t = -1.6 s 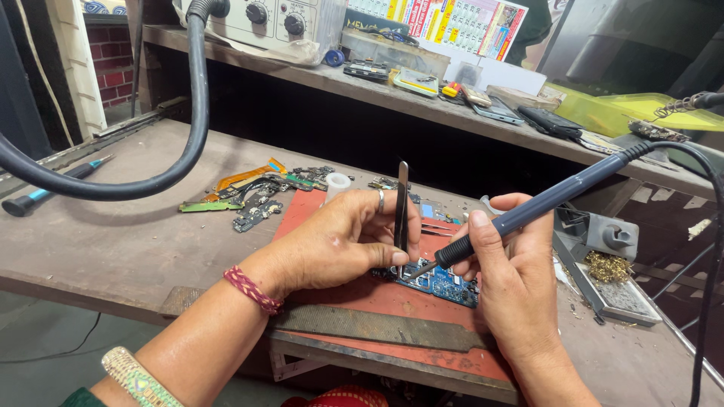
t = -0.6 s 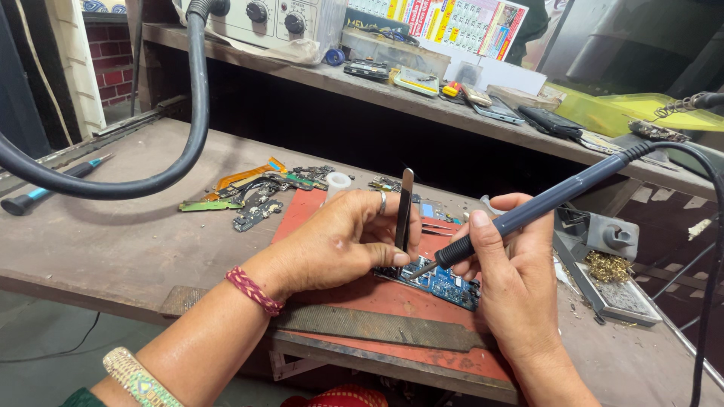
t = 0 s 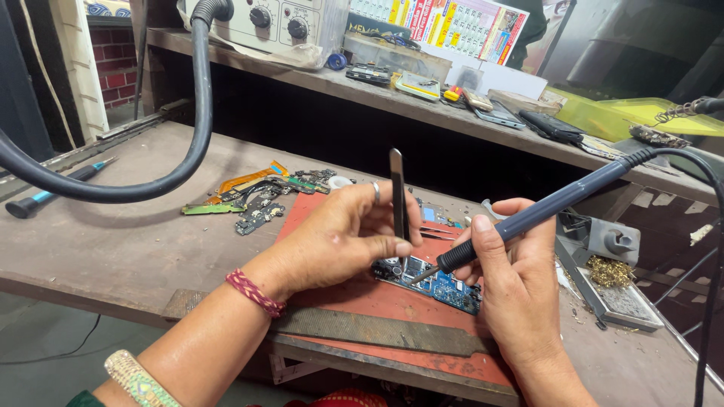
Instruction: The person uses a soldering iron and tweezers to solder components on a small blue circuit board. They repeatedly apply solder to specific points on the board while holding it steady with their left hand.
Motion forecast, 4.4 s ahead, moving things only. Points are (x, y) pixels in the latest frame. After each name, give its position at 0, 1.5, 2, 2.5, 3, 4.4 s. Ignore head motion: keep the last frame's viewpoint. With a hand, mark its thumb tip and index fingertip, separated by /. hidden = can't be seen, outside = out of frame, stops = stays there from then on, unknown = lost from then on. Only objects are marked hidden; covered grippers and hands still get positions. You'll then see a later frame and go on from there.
black tweezers with silver end: (399, 208) (376, 189) (373, 186) (377, 194) (378, 195) (385, 200)
left hand: (407, 251)/(415, 227) (389, 222)/(390, 201) (387, 218)/(387, 195) (391, 226)/(393, 204) (392, 227)/(392, 202) (396, 236)/(396, 212)
right hand: (483, 220)/(496, 211) (475, 221)/(485, 215) (476, 222)/(482, 215) (489, 219)/(490, 213) stops

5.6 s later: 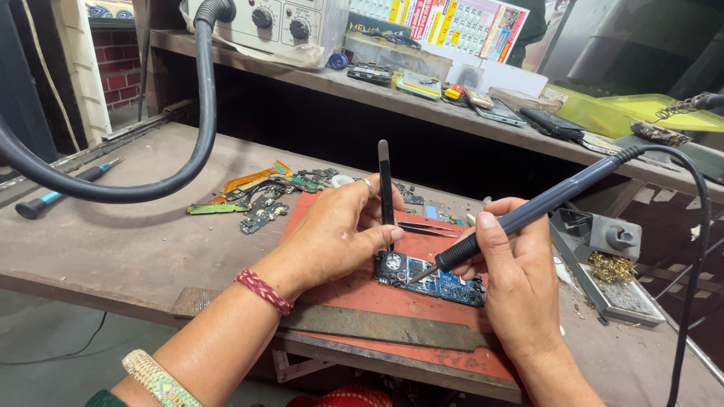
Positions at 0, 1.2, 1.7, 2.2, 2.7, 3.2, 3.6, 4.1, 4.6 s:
right hand: (488, 215)/(487, 213) (485, 218)/(485, 212) (491, 217)/(489, 211) (488, 217)/(487, 213) (490, 216)/(490, 212) (485, 217)/(488, 210) (482, 216)/(487, 209) (468, 217)/(486, 211) (481, 217)/(492, 209)

